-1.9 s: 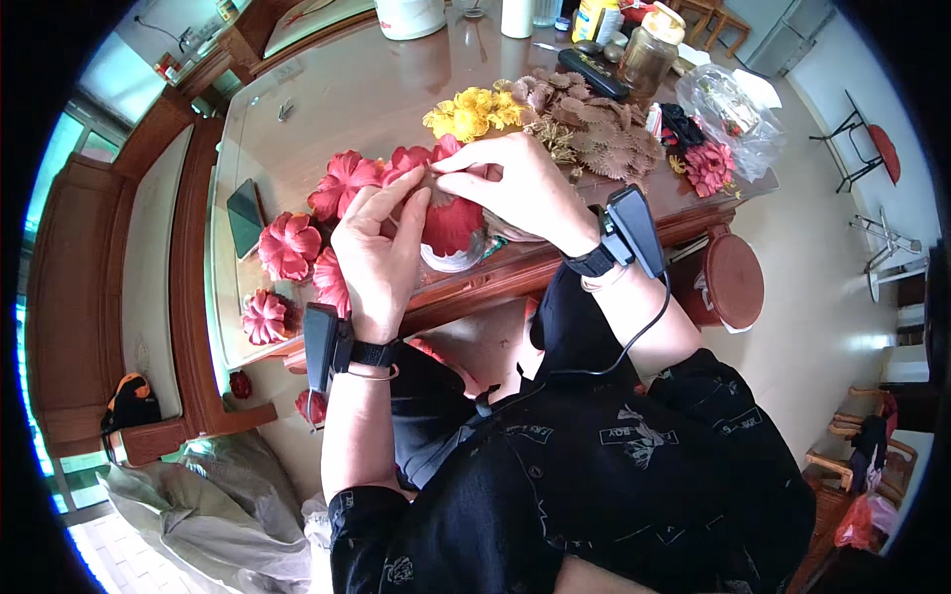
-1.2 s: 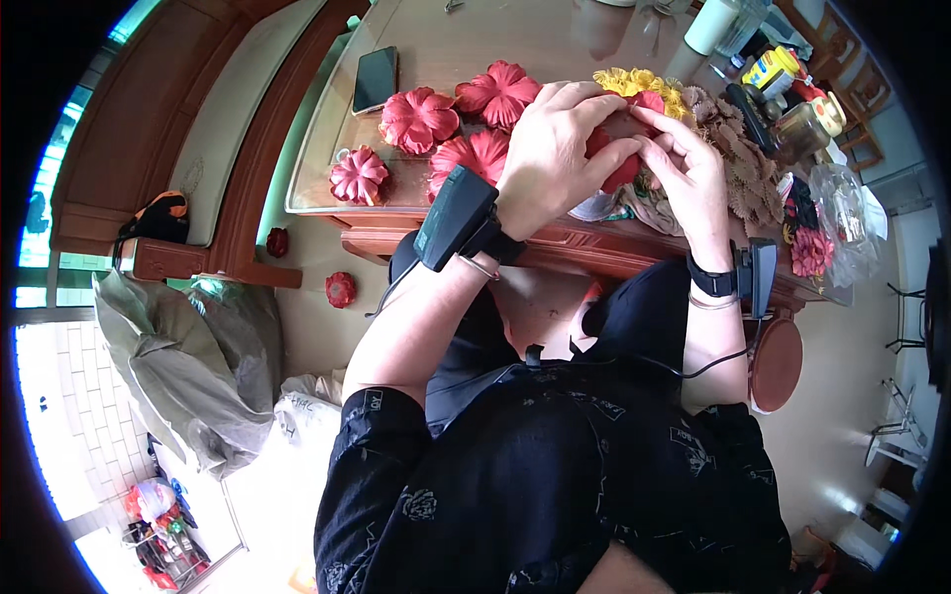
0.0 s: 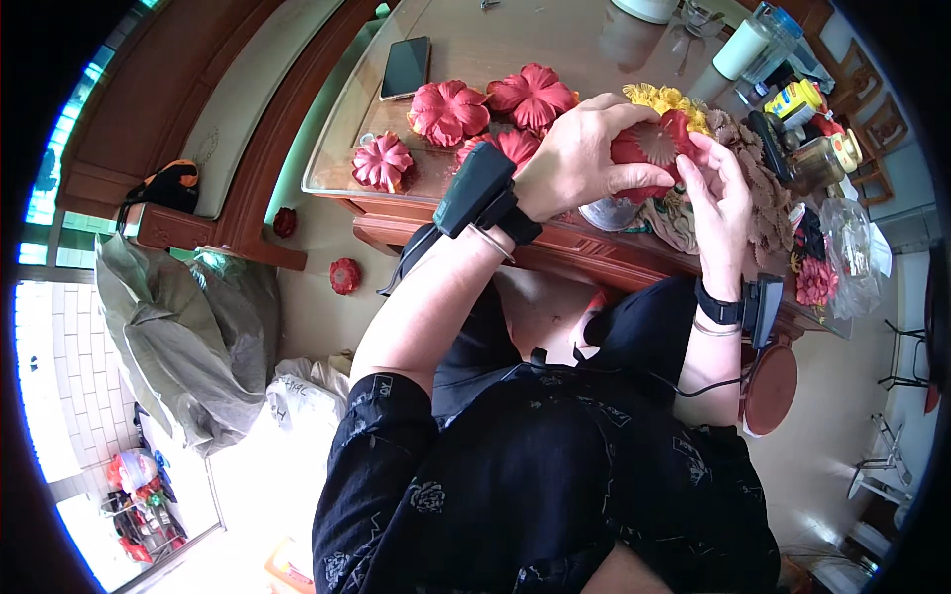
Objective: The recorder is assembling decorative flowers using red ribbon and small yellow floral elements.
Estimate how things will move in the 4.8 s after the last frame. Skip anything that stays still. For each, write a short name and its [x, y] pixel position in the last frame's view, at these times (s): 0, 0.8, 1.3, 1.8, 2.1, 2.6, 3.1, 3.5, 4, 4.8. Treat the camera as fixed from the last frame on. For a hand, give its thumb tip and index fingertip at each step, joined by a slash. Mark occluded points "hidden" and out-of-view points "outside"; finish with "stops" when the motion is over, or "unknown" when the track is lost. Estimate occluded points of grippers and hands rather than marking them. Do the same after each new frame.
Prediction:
large layered red flower: [651, 153] [647, 137] [546, 125] [510, 191] [489, 206] [372, 278] [441, 277] [454, 274] stops
left hand: [662, 182]/[649, 115] [662, 184]/[642, 98] [473, 105]/[527, 101] [474, 178]/[527, 168] [439, 191]/[497, 173] [333, 277]/[373, 245] [393, 271]/[432, 244] [402, 265]/[446, 241] stops
right hand: [681, 160]/[691, 136] [685, 151]/[681, 126] [661, 164]/[671, 98] [587, 193]/[587, 156] [565, 212]/[564, 178] [548, 237]/[542, 214] [494, 291]/[473, 268] [499, 297]/[485, 277] [499, 299]/[483, 280] [495, 311]/[475, 280]

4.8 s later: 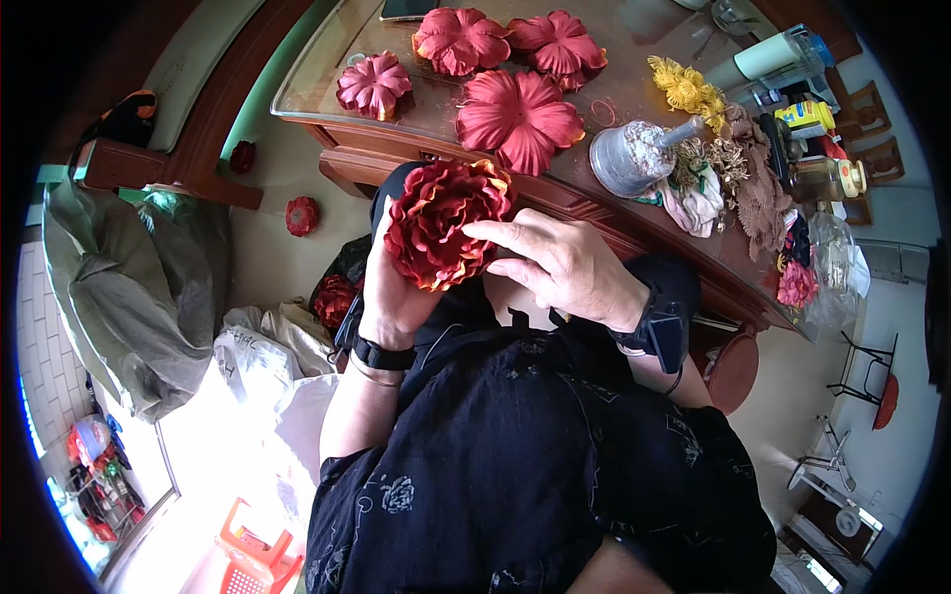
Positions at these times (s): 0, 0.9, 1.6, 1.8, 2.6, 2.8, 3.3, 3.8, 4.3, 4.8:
large layered red flower: [447, 224] [449, 225] [441, 221] [442, 214] [339, 236] [335, 247] [337, 247] [331, 242] [336, 215] [336, 215]
left hand: [389, 206]/[442, 184] [414, 224]/[450, 205] [397, 232]/[437, 210] [393, 222]/[428, 202] [325, 241]/[332, 227] [320, 258]/[325, 245] [322, 257]/[327, 248] [315, 254]/[322, 243] [340, 250]/[351, 249] [340, 223]/[347, 224]
right hand: [496, 270]/[480, 231] [500, 260]/[501, 240] [490, 261]/[485, 235] [491, 262]/[483, 232] [498, 258]/[494, 242] [510, 254]/[508, 242] [519, 255]/[514, 242] [525, 260]/[521, 250] [546, 252]/[542, 241] [656, 209]/[656, 204]

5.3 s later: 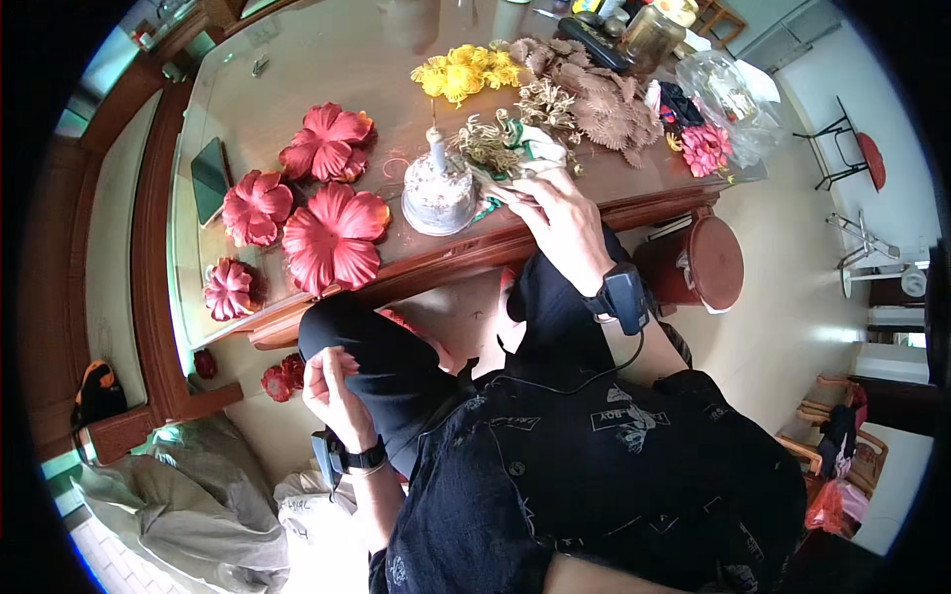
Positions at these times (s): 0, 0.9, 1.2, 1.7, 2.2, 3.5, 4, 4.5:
small tan stamen piece: [571, 157] [571, 157] [571, 155] [561, 133] [477, 193] [432, 119] stops
left hand: [327, 352]/[336, 351] [370, 337]/[380, 338] [379, 337]/[388, 339] [394, 330]/[402, 331] [454, 217]/[453, 196] [438, 152]/[436, 138] stops
right hand: [521, 203]/[520, 184] [592, 157]/[593, 154] [572, 163]/[576, 154] [573, 152]/[570, 137] [505, 194]/[486, 176] [460, 99]/[451, 93] [458, 91]/[449, 83] [454, 92]/[442, 84]

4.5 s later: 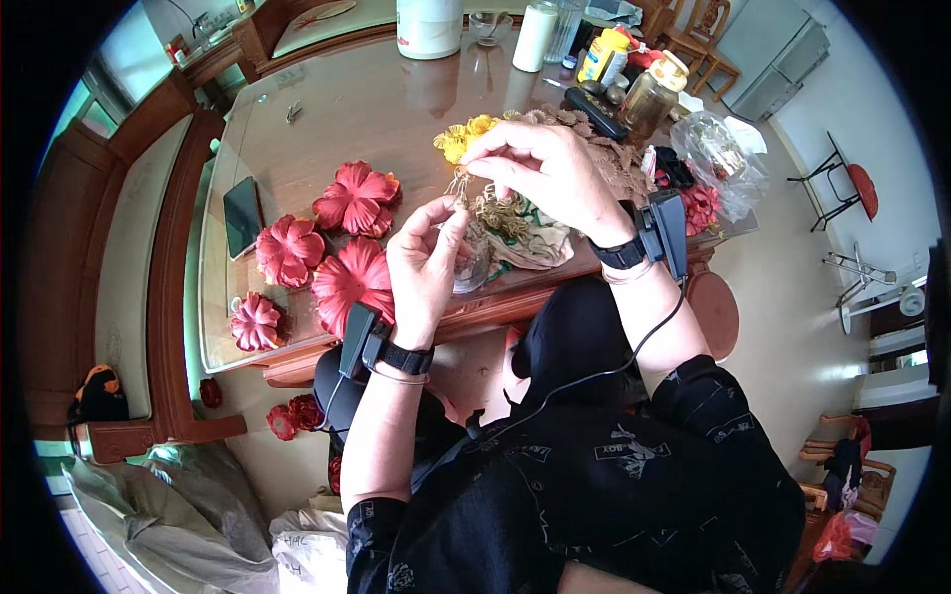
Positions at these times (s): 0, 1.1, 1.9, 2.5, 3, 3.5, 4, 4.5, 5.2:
small tan stamen piece: [458, 184] [463, 194] [462, 194] [458, 205] stops
left hand: [463, 217]/[460, 206] [463, 216]/[462, 206] [462, 218]/[462, 206] [463, 217]/[462, 205] [464, 222]/[460, 205] [462, 235]/[454, 212] [444, 284]/[448, 277] [297, 354]/[303, 353] [285, 369]/[285, 364]
right hand: [479, 168]/[468, 160] [466, 172]/[466, 169] [465, 171]/[466, 173] [469, 188]/[469, 179] [469, 198]/[472, 192] [480, 213]/[478, 191] [533, 264]/[532, 254] [352, 329]/[349, 318] [275, 333]/[277, 324]

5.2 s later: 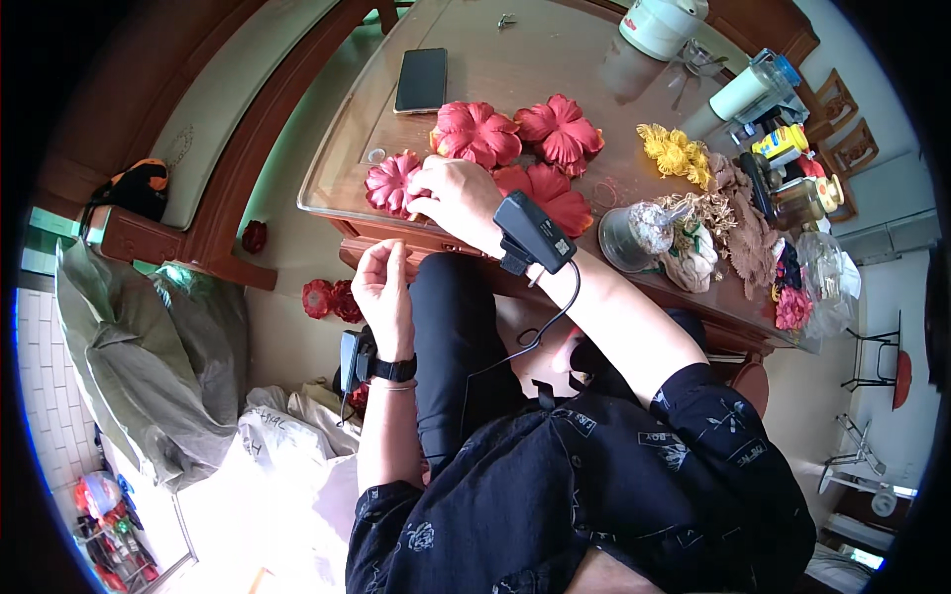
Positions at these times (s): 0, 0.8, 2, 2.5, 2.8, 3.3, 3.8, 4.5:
small red petal layer: [397, 183] [393, 182] [486, 248] [586, 269] [610, 279] [610, 297] [627, 305] [635, 298]
small red petal layer: hidden [393, 185] [483, 250] [578, 270] [602, 280] [601, 297] [617, 305] [626, 299]
left hand: [398, 247]/[399, 242] [402, 231]/[399, 221] [473, 265]/[475, 249] [557, 279]/[569, 270] [582, 286]/[594, 280] [586, 294]/[594, 287] [615, 303]/[618, 301] [618, 298]/[625, 285]
right hand: [413, 205]/[418, 198] [411, 194]/[418, 192] [515, 287]/[517, 275] [609, 308]/[621, 279] [627, 308]/[642, 275] [627, 298]/[622, 287] [640, 292]/[632, 293] [655, 297]/[661, 280]

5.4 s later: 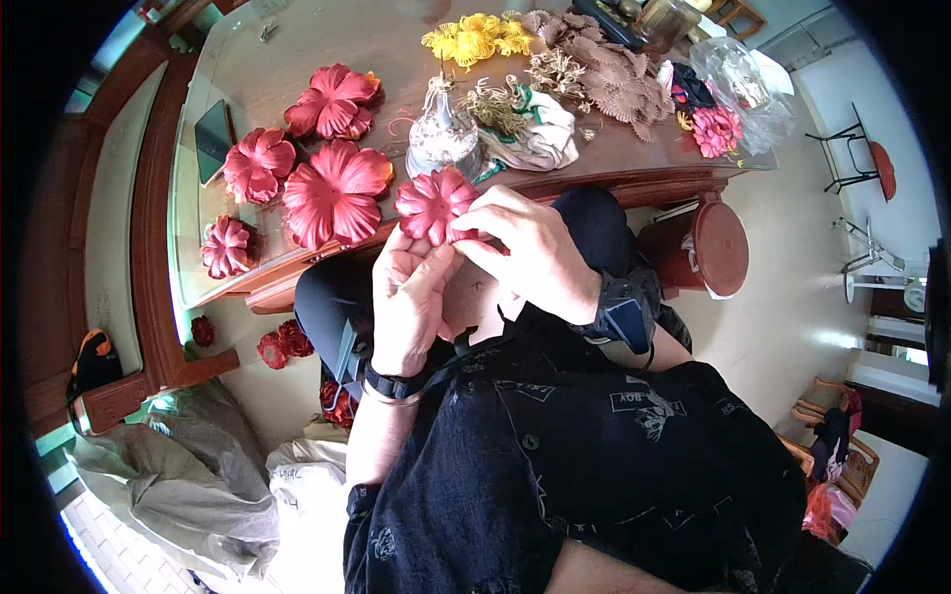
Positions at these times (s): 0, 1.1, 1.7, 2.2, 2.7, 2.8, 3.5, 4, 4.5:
small red petal layer: [437, 205] [445, 221] [440, 221] [437, 220] [480, 227] [488, 212] [701, 122] [693, 111] [704, 112]
small red petal layer: [437, 208] [444, 226] [441, 225] [438, 224] [456, 235] [456, 234] [469, 236] [487, 236] [492, 232]
left hand: [445, 247]/[437, 206] [440, 244]/[436, 221] [434, 250]/[424, 231] [444, 250]/[431, 230] [444, 256]/[434, 236] [446, 257]/[438, 239] [451, 261]/[440, 239] [467, 261]/[458, 239] [473, 258]/[463, 233]
right hand: [469, 244]/[466, 226] [476, 219]/[469, 227] [470, 233]/[462, 234] [464, 240]/[456, 234] [499, 195]/[487, 203] [520, 177]/[507, 182] [704, 144]/[702, 140] [695, 126]/[698, 124] [687, 134]/[694, 127]

